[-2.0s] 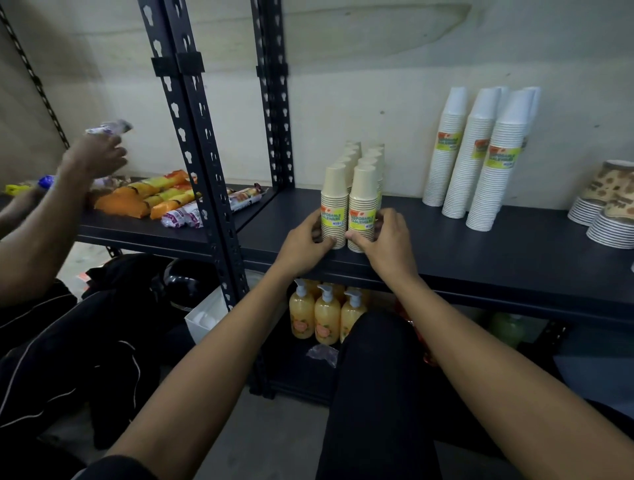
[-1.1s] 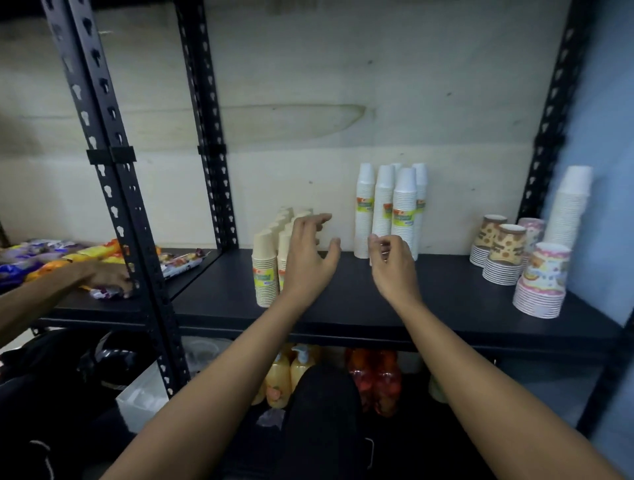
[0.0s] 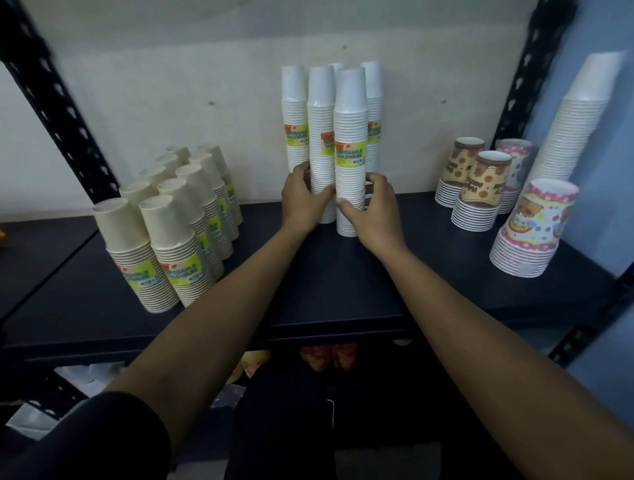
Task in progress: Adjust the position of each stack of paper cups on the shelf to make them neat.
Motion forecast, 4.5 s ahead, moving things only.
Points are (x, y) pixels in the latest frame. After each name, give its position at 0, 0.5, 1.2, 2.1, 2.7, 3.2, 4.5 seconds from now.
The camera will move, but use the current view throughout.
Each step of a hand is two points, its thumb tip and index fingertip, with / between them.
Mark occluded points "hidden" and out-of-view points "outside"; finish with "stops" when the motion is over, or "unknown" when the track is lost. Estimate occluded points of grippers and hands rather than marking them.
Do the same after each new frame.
tall stack of white cups: (322, 144) (293, 157) (275, 179) (279, 172) (278, 173) (271, 175) (271, 175)
tall stack of white cups: (350, 152) (340, 157) (311, 176) stops
left hand: (338, 185)/(313, 165) (305, 201)/(291, 173) (296, 239)/(267, 187) (302, 245)/(280, 207) (304, 234)/(269, 202) (282, 165)/(218, 111) (300, 69)/(293, 58)
right hand: (338, 199)/(363, 177) (331, 207)/(354, 183) (303, 239)/(324, 194) (311, 242)/(325, 209) (303, 240)/(325, 212) (340, 184)/(366, 164) (327, 79)/(334, 43)

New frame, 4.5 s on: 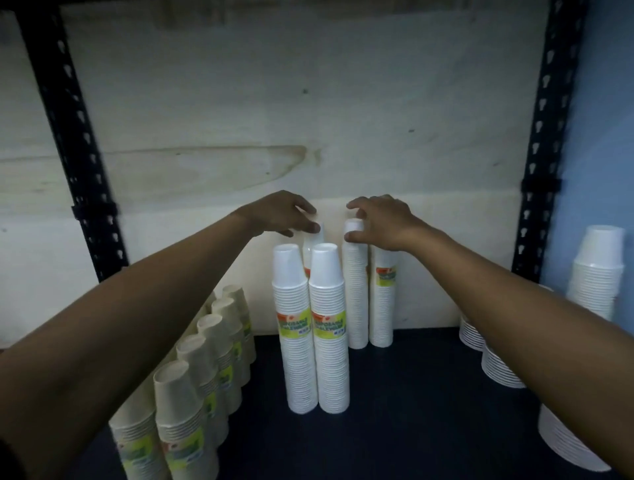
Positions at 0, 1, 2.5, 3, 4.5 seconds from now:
tall stack of white cups: (313, 277) (296, 131) (291, 365) (300, 357) (293, 344)
tall stack of white cups: (356, 284) (386, 153) (335, 371) (337, 364) (332, 340)
left hand: (320, 228)/(314, 215) (273, 61)/(262, 34) (288, 290)/(273, 256) (315, 402)/(293, 352) (297, 414)/(285, 373)
right hand: (344, 235)/(349, 205) (384, 62)/(405, 32) (304, 300)/(341, 277) (326, 448)/(344, 384) (323, 427)/(345, 382)

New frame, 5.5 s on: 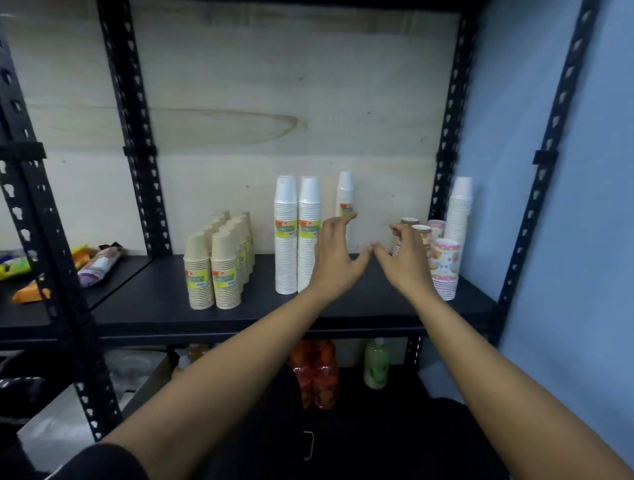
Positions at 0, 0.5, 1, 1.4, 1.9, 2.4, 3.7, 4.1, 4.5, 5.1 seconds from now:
tall stack of white cups: (345, 212) (345, 212) (345, 212) (345, 210) (365, 187) (353, 180) (285, 245) stops
tall stack of white cups: (458, 220) (458, 220) (458, 220) (455, 217) (463, 171) (420, 173) (315, 245) (310, 244) stops
left hand: (370, 246)/(353, 214) (379, 228)/(357, 210) (358, 227)/(332, 213) (350, 230)/(333, 216) (371, 206)/(354, 192) (362, 201)/(343, 178) (293, 274)/(266, 246) (292, 296)/(282, 269) (294, 293)/(280, 264) (296, 294)/(273, 260)
right hand: (374, 245)/(391, 228) (438, 219)/(456, 202) (454, 218)/(479, 201) (450, 226)/(466, 213) (459, 182)/(477, 158) (417, 175)/(437, 150) (309, 295)/(323, 269) (303, 299)/(316, 280) (301, 296)/(319, 283) (299, 295)/(319, 274)

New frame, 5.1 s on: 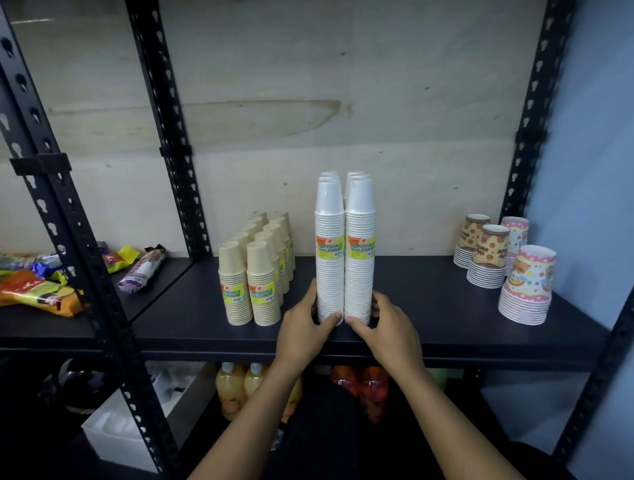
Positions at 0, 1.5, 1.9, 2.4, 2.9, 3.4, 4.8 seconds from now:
stack of brown patterned cups: (472, 240) (472, 240) (472, 239) (456, 220) (432, 269) (440, 289) (437, 291)
stack of brown patterned cups: (488, 256) (488, 256) (490, 255) (497, 231) (489, 256) (483, 291) (479, 292)
left hand: (342, 314)/(315, 272) (486, 213)/(473, 199) (490, 224)/(476, 214) (472, 206)/(453, 190) (441, 252)/(422, 230) (449, 273)/(432, 251) (443, 324)/(425, 285)
right hand: (345, 315)/(368, 289) (500, 233)/(508, 214) (486, 244)/(489, 233) (497, 217)/(510, 201) (485, 240)/(496, 215) (478, 279)/(494, 251) (479, 327)/(490, 290)

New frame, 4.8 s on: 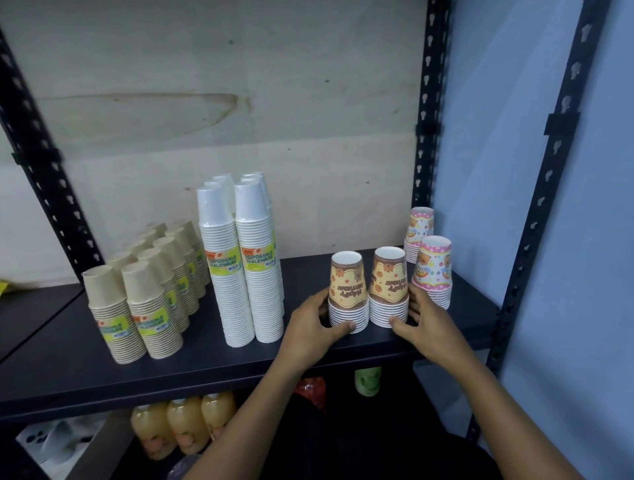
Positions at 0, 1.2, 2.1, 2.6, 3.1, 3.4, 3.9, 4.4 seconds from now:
stack of pink patterned cups: (419, 234) (419, 234) (419, 234) (417, 232) (359, 215) (328, 242) (333, 258) (337, 263)
stack of pink patterned cups: (433, 273) (433, 273) (433, 273) (434, 273) (401, 227) (374, 244) (372, 259) (373, 259)
left hand: (353, 326)/(336, 287) (359, 250)/(331, 215) (432, 214)/(418, 197) (431, 223)/(423, 209) (364, 202)/(360, 185) (331, 228)/(334, 206) (331, 249)/(342, 230) (351, 244)/(347, 238)
right hand: (388, 322)/(397, 283) (434, 287)/(436, 284) (438, 250)/(447, 222) (440, 262)/(435, 234) (405, 218)/(398, 192) (375, 232)/(370, 210) (370, 234)/(368, 233) (374, 234)/(369, 232)

